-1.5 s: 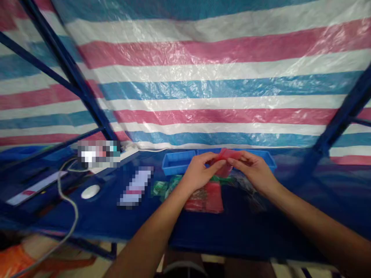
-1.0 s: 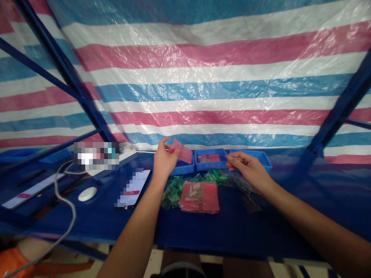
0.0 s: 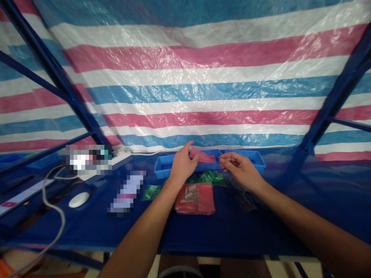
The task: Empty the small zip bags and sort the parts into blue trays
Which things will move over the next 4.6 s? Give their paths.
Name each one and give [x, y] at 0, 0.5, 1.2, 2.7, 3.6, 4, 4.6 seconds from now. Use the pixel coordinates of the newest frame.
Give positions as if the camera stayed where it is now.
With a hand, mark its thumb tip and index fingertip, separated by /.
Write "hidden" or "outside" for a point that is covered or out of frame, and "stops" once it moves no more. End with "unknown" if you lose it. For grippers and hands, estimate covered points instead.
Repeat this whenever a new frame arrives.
small green zip bag: hidden hidden hidden [218, 164] [216, 168] [184, 154] [181, 162]
left hand: [197, 156]/[196, 144] [205, 162]/[204, 160] [201, 161]/[203, 159] [216, 176]/[221, 167] [212, 171]/[217, 166] [183, 155]/[183, 147] [178, 160]/[179, 157]
right hand: [221, 161]/[220, 160] [221, 161]/[219, 162] [215, 193]/[200, 182] [222, 164]/[222, 152] [221, 161]/[227, 173] [219, 164]/[220, 173] [212, 184]/[205, 174]

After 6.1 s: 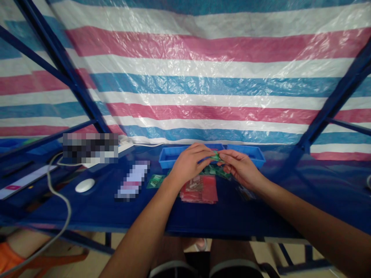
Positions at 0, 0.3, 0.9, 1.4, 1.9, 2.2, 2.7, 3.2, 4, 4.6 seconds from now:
small green zip bag: [216, 158] [215, 155] [217, 155] [219, 152] [216, 152] [221, 154] [213, 154] [218, 150] [219, 153] [211, 150]
left hand: [214, 161]/[218, 156] [213, 157]/[215, 154] [214, 158]/[217, 155] [217, 160]/[216, 144] [213, 156]/[215, 150] [214, 156]/[217, 149] [216, 159]/[221, 153] [215, 155]/[216, 144] [216, 157]/[216, 146] [210, 153]/[213, 151]
right hand: [222, 156]/[220, 153] [219, 158]/[218, 158] [226, 149]/[227, 160] [222, 156]/[223, 152] [223, 153]/[219, 154] [226, 151]/[232, 161] [222, 155]/[217, 160] [221, 156]/[223, 155] [220, 158]/[221, 151] [224, 154]/[218, 152]

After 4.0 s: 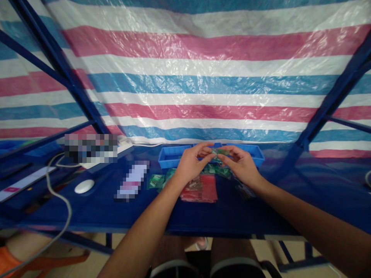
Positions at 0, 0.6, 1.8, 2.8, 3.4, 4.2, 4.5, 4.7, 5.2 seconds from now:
pink zip bag with metal parts: [199, 188] [199, 188] [199, 188] [211, 163] [217, 159] [209, 153] [214, 158] [220, 154] [212, 150]
small green zip bag: [218, 152] [210, 149] hidden [172, 157] stops
left hand: [215, 156]/[215, 145] [209, 152]/[212, 150] [194, 148]/[196, 149] [211, 156]/[211, 153] [210, 158]/[209, 160] [210, 153]/[212, 152] [214, 157]/[217, 155] [213, 156]/[213, 145] [207, 153]/[208, 144]
right hand: [219, 157]/[220, 150] [223, 153]/[217, 151] [209, 185]/[206, 173] [218, 160]/[218, 153] [219, 159]/[220, 151] [224, 152]/[223, 149] [219, 160]/[220, 155] [224, 153]/[228, 154] [226, 151]/[227, 145]

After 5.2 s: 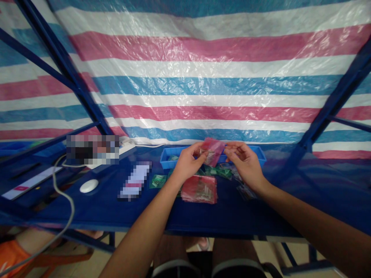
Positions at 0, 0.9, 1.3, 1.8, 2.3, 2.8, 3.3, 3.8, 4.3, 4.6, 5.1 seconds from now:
pink zip bag with metal parts: [212, 151] [206, 143] [209, 148] [213, 149] [210, 151] stops
small green zip bag: [158, 181] [158, 181] [158, 181] [158, 181] [158, 181] [158, 181] [158, 181] [158, 181] [168, 180] [174, 179] [183, 177]
left hand: [208, 153]/[209, 145] [196, 140]/[196, 139] [202, 148]/[207, 147] [208, 149]/[207, 151] [208, 159]/[210, 157] [199, 160]/[199, 152] [197, 160]/[201, 157] [199, 160]/[201, 153] [169, 183]/[170, 170] [174, 185]/[167, 170] [182, 185]/[186, 172]
right hand: [227, 151]/[228, 146] [230, 145]/[232, 142] [226, 149]/[227, 145] [221, 154]/[221, 150] [214, 174]/[207, 171] [224, 160]/[218, 153] [230, 158]/[221, 156] stops

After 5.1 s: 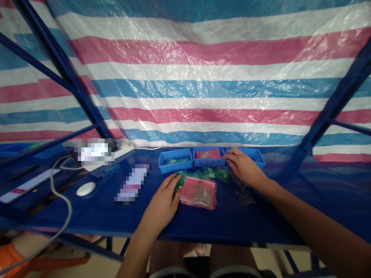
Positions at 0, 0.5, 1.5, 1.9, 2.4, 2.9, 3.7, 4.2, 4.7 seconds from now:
small green zip bag: [179, 182] [177, 182] [214, 158] [214, 161] [212, 161] [213, 162] [215, 157] [215, 152] [218, 156]
left hand: [179, 189]/[184, 176] [175, 181]/[182, 176] [215, 163]/[216, 152] [220, 171]/[222, 153] [212, 162]/[214, 157] [217, 173]/[223, 158] [215, 162]/[215, 152] [219, 166]/[218, 156] [216, 162]/[215, 153]
right hand: [229, 161]/[220, 159] [229, 161]/[221, 160] [218, 164]/[218, 160] [221, 161]/[220, 157] [218, 163]/[215, 161] [222, 159]/[221, 162] [220, 162]/[219, 160] [216, 168]/[215, 160] [220, 161]/[219, 157]

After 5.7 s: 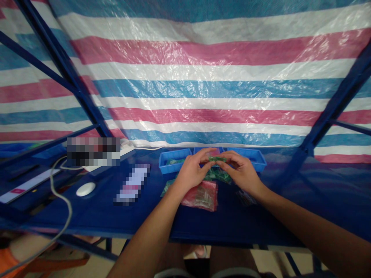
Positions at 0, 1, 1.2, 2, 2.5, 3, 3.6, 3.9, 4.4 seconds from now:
small green zip bag: [216, 160] [222, 155] [211, 154] [185, 155] hidden hidden hidden hidden hidden
small green zip bag: hidden hidden hidden hidden hidden hidden [223, 168] [218, 167] [216, 157]
left hand: [215, 163]/[217, 150] [219, 163]/[218, 156] [218, 162]/[218, 157] [181, 155]/[184, 151] [189, 154]/[186, 160] [196, 152]/[198, 155] [215, 168]/[211, 147] [217, 170]/[218, 150] [215, 167]/[215, 149]
right hand: [219, 164]/[217, 159] [221, 161]/[225, 157] [221, 163]/[217, 156] [215, 171]/[212, 169] [215, 180]/[206, 175] [219, 178]/[211, 178] [223, 162]/[217, 158] [220, 163]/[218, 156] [219, 163]/[219, 149]

